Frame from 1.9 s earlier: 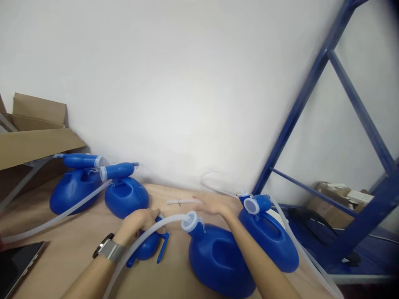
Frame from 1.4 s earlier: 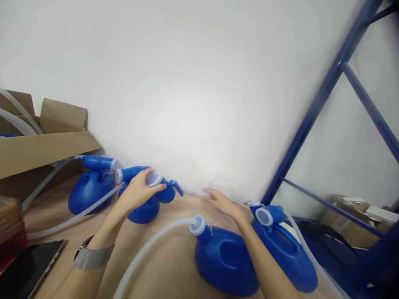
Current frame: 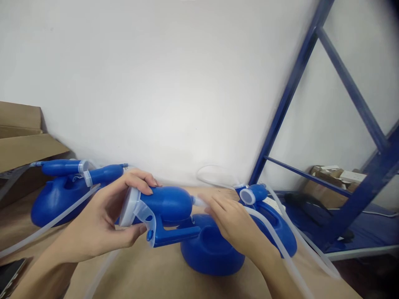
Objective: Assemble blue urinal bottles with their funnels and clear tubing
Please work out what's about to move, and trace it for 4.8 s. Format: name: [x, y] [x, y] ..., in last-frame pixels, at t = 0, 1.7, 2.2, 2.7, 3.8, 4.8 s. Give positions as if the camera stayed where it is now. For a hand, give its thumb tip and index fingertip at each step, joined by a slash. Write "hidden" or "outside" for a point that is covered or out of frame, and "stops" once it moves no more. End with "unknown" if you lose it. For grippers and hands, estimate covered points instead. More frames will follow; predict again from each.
blue funnel with handle and clear lid: [162, 208] [193, 215] [159, 185] [174, 195] stops
clear plastic tube: [268, 227] [102, 264] [261, 196] [268, 204] [271, 199] [267, 202]
left hand: [149, 218]/[150, 196] [167, 205]/[160, 197] [146, 173]/[145, 178] [160, 183]/[161, 181] stops
right hand: [209, 208]/[197, 197] [222, 207]/[206, 199] [221, 188]/[209, 190] [217, 192]/[214, 186] [217, 189]/[222, 182] [209, 194]/[207, 199]

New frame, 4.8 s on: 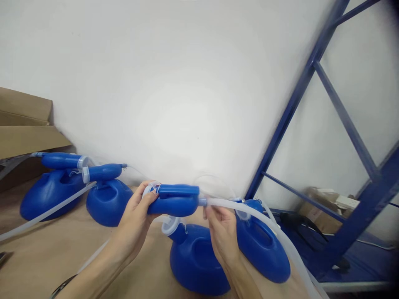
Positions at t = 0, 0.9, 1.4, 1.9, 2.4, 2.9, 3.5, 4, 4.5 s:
blue funnel with handle and clear lid: [173, 200] [186, 226] [183, 205] [177, 199] [179, 202] [182, 205] [185, 211] [179, 206] [189, 228]
clear plastic tube: [262, 217] [280, 219] [293, 221] [280, 224] [282, 231] [279, 231] [280, 238] [278, 240] [276, 268]
left hand: [160, 185]/[162, 187] [168, 239]/[180, 226] [166, 198]/[167, 192] [167, 185]/[164, 187] [168, 188]/[167, 187] [172, 190]/[170, 194] [174, 193]/[172, 197] [169, 187]/[167, 192] [175, 238]/[188, 223]

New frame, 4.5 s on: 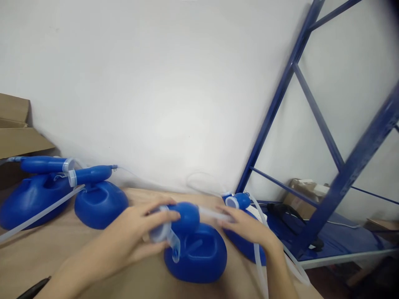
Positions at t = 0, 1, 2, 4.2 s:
blue urinal bottle: [197, 253] [207, 231] [188, 202] [188, 202]
blue funnel with handle and clear lid: [179, 221] [209, 203] [197, 185] [197, 185]
clear plastic tube: [257, 249] hidden [237, 229] [237, 229]
blue urinal bottle: [101, 205] [101, 205] [101, 224] outside
blue funnel with handle: [93, 175] [93, 175] [93, 175] [144, 223]
left hand: [167, 232]/[179, 217] [193, 223]/[210, 210] [120, 229]/[124, 202] unknown

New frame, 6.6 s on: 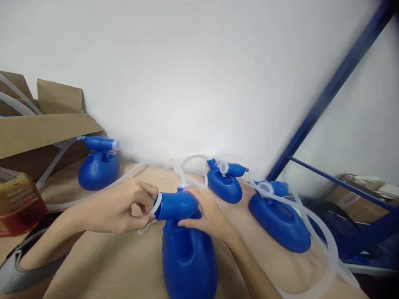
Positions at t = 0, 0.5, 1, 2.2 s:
blue urinal bottle: [189, 259] [189, 259] [193, 258] [185, 249]
blue funnel with handle: [176, 206] [178, 207] [171, 212] [174, 199]
clear plastic tube: [181, 173] [181, 173] [181, 173] [205, 180]
clear round lid with strap: [152, 210] [146, 208] [142, 207] [142, 207]
white plastic ring: [156, 203] [149, 201] [143, 199] hidden
right hand: [177, 222]/[181, 190] [180, 225]/[187, 188] [174, 229]/[180, 191] [199, 187]/[194, 202]

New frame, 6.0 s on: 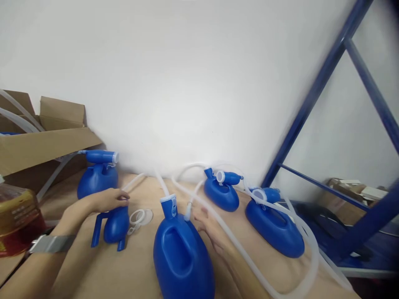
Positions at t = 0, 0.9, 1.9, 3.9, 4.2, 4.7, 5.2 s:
blue urinal bottle: [183, 257] [194, 262] [197, 263] [224, 252] [224, 258] [224, 255] [226, 259]
blue funnel with handle: [115, 224] [111, 216] stops
clear plastic tube: [192, 198] [197, 192] [158, 182] [180, 189] stops
white plastic ring: [137, 217] [137, 217] [137, 217] [137, 217] [139, 216] [158, 214] [188, 227]
white plastic ring: [168, 199] hidden [174, 207] hidden [140, 245] stops
left hand: [130, 201]/[130, 201] [185, 218]/[183, 211] [177, 183]/[168, 199] unknown
right hand: [194, 210]/[194, 208] [188, 238]/[184, 203] [190, 254]/[179, 210] [210, 235]/[202, 212] [210, 245]/[199, 220] [211, 248]/[198, 222] [212, 254]/[197, 228]

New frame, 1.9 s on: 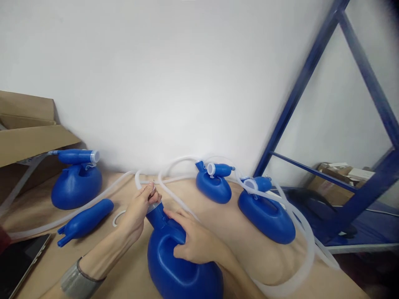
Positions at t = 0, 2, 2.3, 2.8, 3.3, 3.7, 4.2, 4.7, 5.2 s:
blue urinal bottle: [182, 263] [210, 249] [208, 257] [208, 254] [209, 260] [208, 259] [204, 260] stops
blue funnel with handle: [87, 221] [87, 221] [87, 221] [87, 221] [87, 221] [87, 221] [91, 221] [99, 217] [110, 188]
clear plastic tube: [139, 179] [170, 185] [170, 185] [170, 185] [170, 185] [170, 185] [170, 185] [170, 185] hidden
white plastic ring: [118, 218] [118, 218] [121, 218] [139, 215] [171, 226] [170, 225] [170, 224] [170, 224] hidden
white plastic ring: [154, 206] hidden [118, 251] [118, 251] [118, 251] [118, 251] [118, 251] [116, 251] [152, 210]
right hand: [174, 254]/[164, 208] [196, 232]/[189, 208] [195, 243]/[185, 217] [196, 246]/[184, 219] [196, 254]/[182, 225] [200, 252]/[186, 227] [199, 250]/[185, 219] [99, 295]/[109, 256] [148, 210]/[148, 190]

